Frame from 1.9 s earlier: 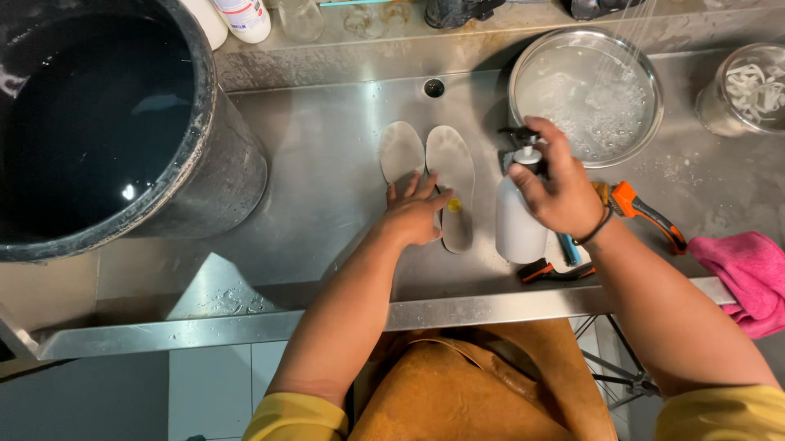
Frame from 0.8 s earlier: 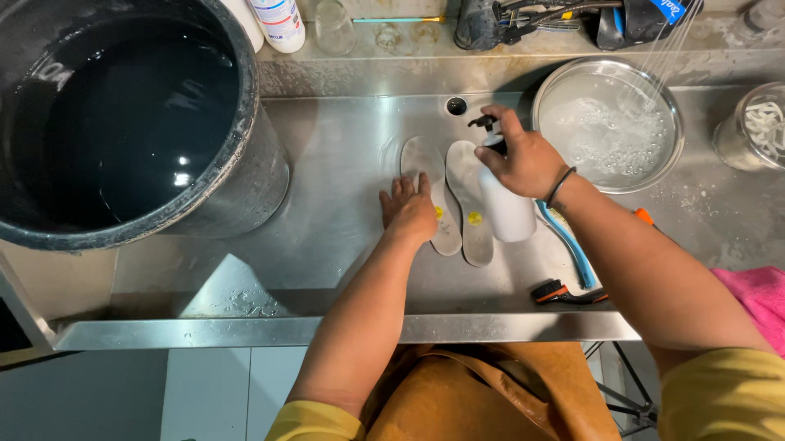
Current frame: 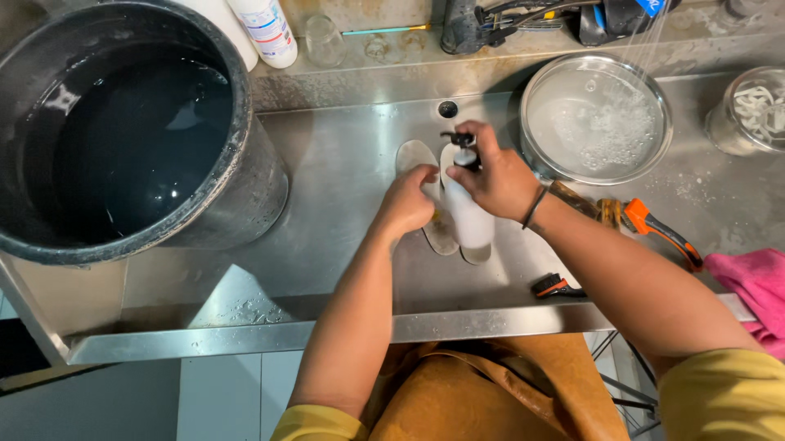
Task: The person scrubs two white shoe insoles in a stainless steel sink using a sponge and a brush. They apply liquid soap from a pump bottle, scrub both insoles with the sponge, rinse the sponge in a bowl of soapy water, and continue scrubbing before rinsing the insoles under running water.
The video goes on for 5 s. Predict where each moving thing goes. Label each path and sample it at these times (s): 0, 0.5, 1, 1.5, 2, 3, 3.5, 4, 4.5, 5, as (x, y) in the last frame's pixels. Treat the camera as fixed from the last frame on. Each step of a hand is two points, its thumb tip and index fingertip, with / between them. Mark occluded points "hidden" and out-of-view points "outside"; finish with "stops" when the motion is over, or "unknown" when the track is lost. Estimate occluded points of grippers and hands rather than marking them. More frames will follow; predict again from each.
white pump bottle: (467, 206) (375, 144) (308, 159) stops
white insole with yellow sticker: (426, 196) (426, 196) (426, 196) (426, 196) (366, 186) (362, 200) stops
wooden block brush with yellow bristles: (608, 213) (608, 213) (602, 227) (568, 233) (534, 225) (587, 129) (464, 209) (463, 181) (458, 256) (475, 206)
left hand: (428, 204)/(430, 168) (406, 163)/(354, 141) (336, 164)/(282, 161) (424, 187)/(413, 166) (417, 226)/(405, 180) (462, 240)/(459, 189) (442, 216)/(450, 182) (443, 226)/(447, 186) (440, 224)/(443, 186) (455, 217)/(449, 186)
right hand: (450, 172)/(458, 131) (514, 198)/(510, 185) (598, 258)/(603, 204) (571, 258)/(554, 208) (535, 254)/(520, 199) (568, 149)/(592, 133) (465, 237)/(454, 197) (462, 209)/(468, 161) (465, 292)/(453, 246) (479, 235)/(474, 189)

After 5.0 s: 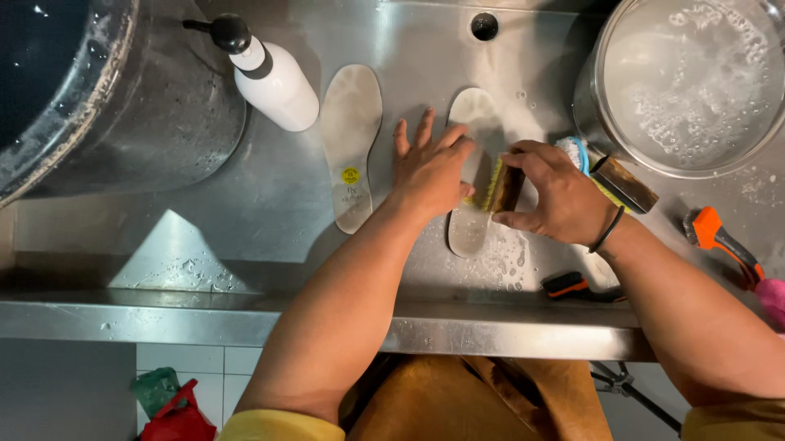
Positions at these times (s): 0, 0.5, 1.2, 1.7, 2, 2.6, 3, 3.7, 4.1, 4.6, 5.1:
wooden block brush with yellow bristles: (504, 186) (507, 183) (479, 255) (496, 175) (498, 181) (493, 193) (469, 246) (466, 265) (506, 208) stops
left hand: (470, 189)/(469, 146) (475, 187)/(468, 159) (468, 184)/(457, 156) (468, 178)/(459, 136) (466, 180)/(458, 130) (451, 177)/(460, 125) (467, 182)/(456, 124) (469, 178)/(454, 124) (470, 172)/(455, 120) (467, 172)/(482, 146) (468, 190)/(485, 154)
right hand: (497, 220)/(504, 157) (505, 220)/(507, 158) (480, 285)/(470, 231) (484, 207)/(509, 150) (484, 210)/(511, 155) (482, 234)/(499, 182) (461, 279)/(469, 221) (455, 299)/(462, 238) (500, 240)/(510, 177) (503, 242)/(512, 181) (497, 234)/(507, 182)

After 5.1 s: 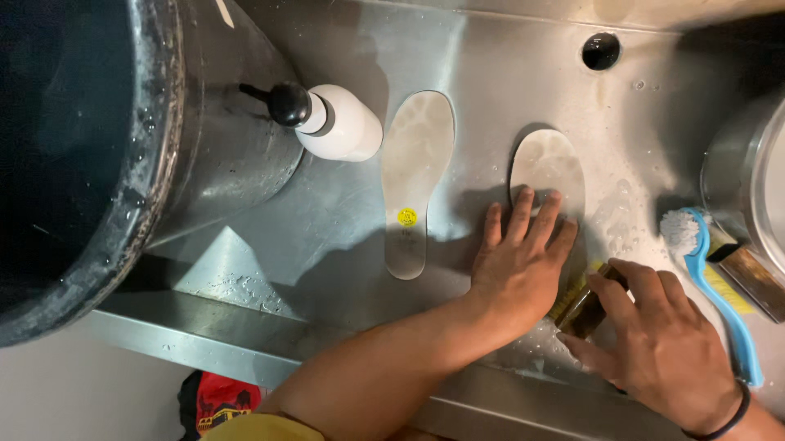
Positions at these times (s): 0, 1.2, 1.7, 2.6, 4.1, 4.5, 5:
white insole with yellow sticker: (549, 220) (529, 255) (505, 298) (512, 269) (508, 268) (503, 271) (499, 268)
wooden block brush with yellow bristles: (587, 303) (671, 280) outside (578, 236) (560, 220) (545, 226) (536, 227)
left hand: (540, 266)/(569, 225) (525, 273)/(563, 242) (544, 291)/(497, 242) (491, 307)/(503, 294) (467, 328)/(499, 299) (458, 327)/(495, 295) (464, 321)/(496, 295)
right hand: (567, 330)/(592, 277) (626, 314)/(711, 264) outside (545, 269)/(572, 227) (527, 246)/(549, 202) (515, 247)/(532, 217) (506, 254)/(527, 219)

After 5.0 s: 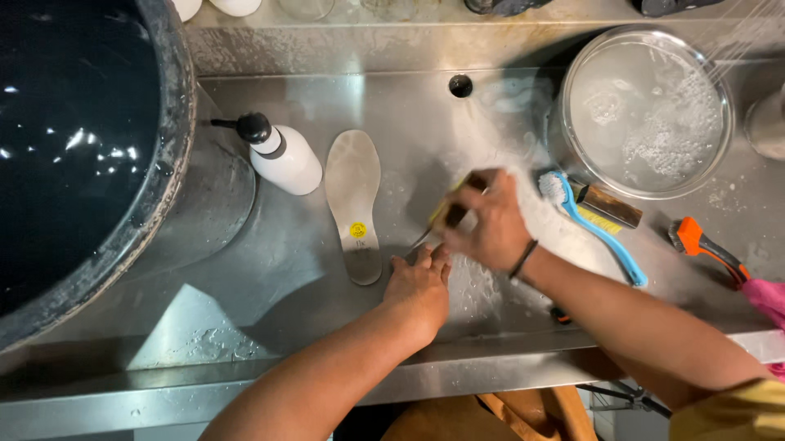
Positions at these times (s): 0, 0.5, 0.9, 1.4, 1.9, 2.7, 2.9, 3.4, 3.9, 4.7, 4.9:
white insole with yellow sticker: (439, 241) (445, 238) (440, 246) (447, 232) (447, 231) (440, 233) (446, 231) (441, 235) (447, 229) (447, 225) (450, 214)
wooden block brush with yellow bristles: (456, 203) (626, 118) (458, 211) (469, 178) (475, 173) (451, 196) (486, 161) (460, 210) (499, 180) (513, 176) (535, 176)
left hand: (425, 292)/(445, 268) (427, 315)/(450, 256) (432, 307)/(448, 268) (421, 305)/(442, 261) (421, 295)/(440, 260) (422, 294)/(442, 260) (424, 291)/(440, 259) (425, 291)/(441, 260) (417, 292)/(441, 259) (422, 280)/(440, 251) (431, 274)/(443, 254)
right hand: (442, 233)/(447, 198) (602, 123)/(628, 103) (446, 235)/(450, 200) (453, 195)/(468, 162) (458, 189)/(471, 157) (439, 215)/(448, 180) (470, 178)/(485, 146) (452, 232)/(451, 197) (486, 198)/(496, 165) (502, 198)/(513, 163) (518, 199)/(530, 152)

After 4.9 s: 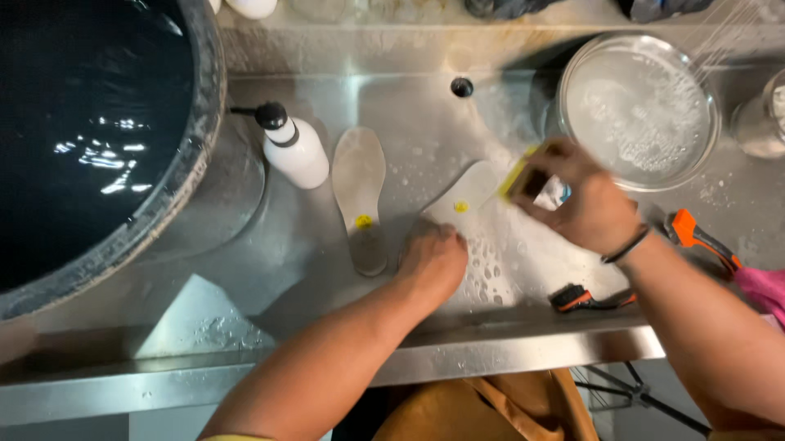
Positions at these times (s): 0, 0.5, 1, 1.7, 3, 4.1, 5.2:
white insole with yellow sticker: (450, 218) (433, 235) (431, 238) (432, 240) (441, 244) (450, 252) (441, 259)
wooden block brush with yellow bristles: (529, 176) (524, 170) (492, 256) (511, 284) (516, 285) (615, 153) (499, 174)
left hand: (434, 276)/(445, 257) (419, 277)/(433, 259) (430, 267)/(452, 242) (428, 278)/(453, 251) (436, 282)/(459, 260) (462, 266)/(436, 217) (437, 282)/(423, 217)
right hand: (515, 199)/(523, 154) (512, 199)/(514, 170) (500, 287)/(477, 237) (533, 311)/(489, 269) (540, 314)/(500, 265) (597, 171)/(621, 131) (485, 196)/(491, 159)

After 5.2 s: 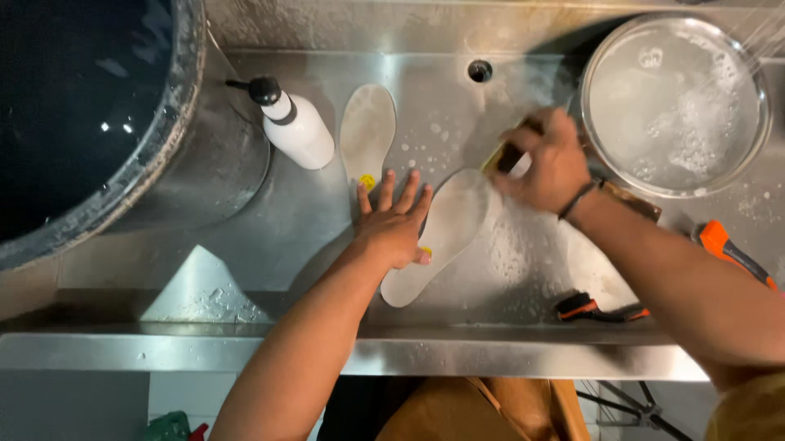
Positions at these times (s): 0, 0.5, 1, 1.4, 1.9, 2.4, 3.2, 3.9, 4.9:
wooden block brush with yellow bristles: (512, 151) (461, 233) (490, 168) (456, 238) (496, 163) (458, 216) (500, 144) (475, 149) (463, 220)
right hand: (493, 174)/(505, 133) (445, 264)/(445, 222) (474, 196)/(482, 154) (447, 274)/(441, 230) (486, 186)/(493, 144) (449, 252)/(439, 208) (485, 175)/(490, 132) (467, 183)/(462, 139) (456, 252)/(447, 208)

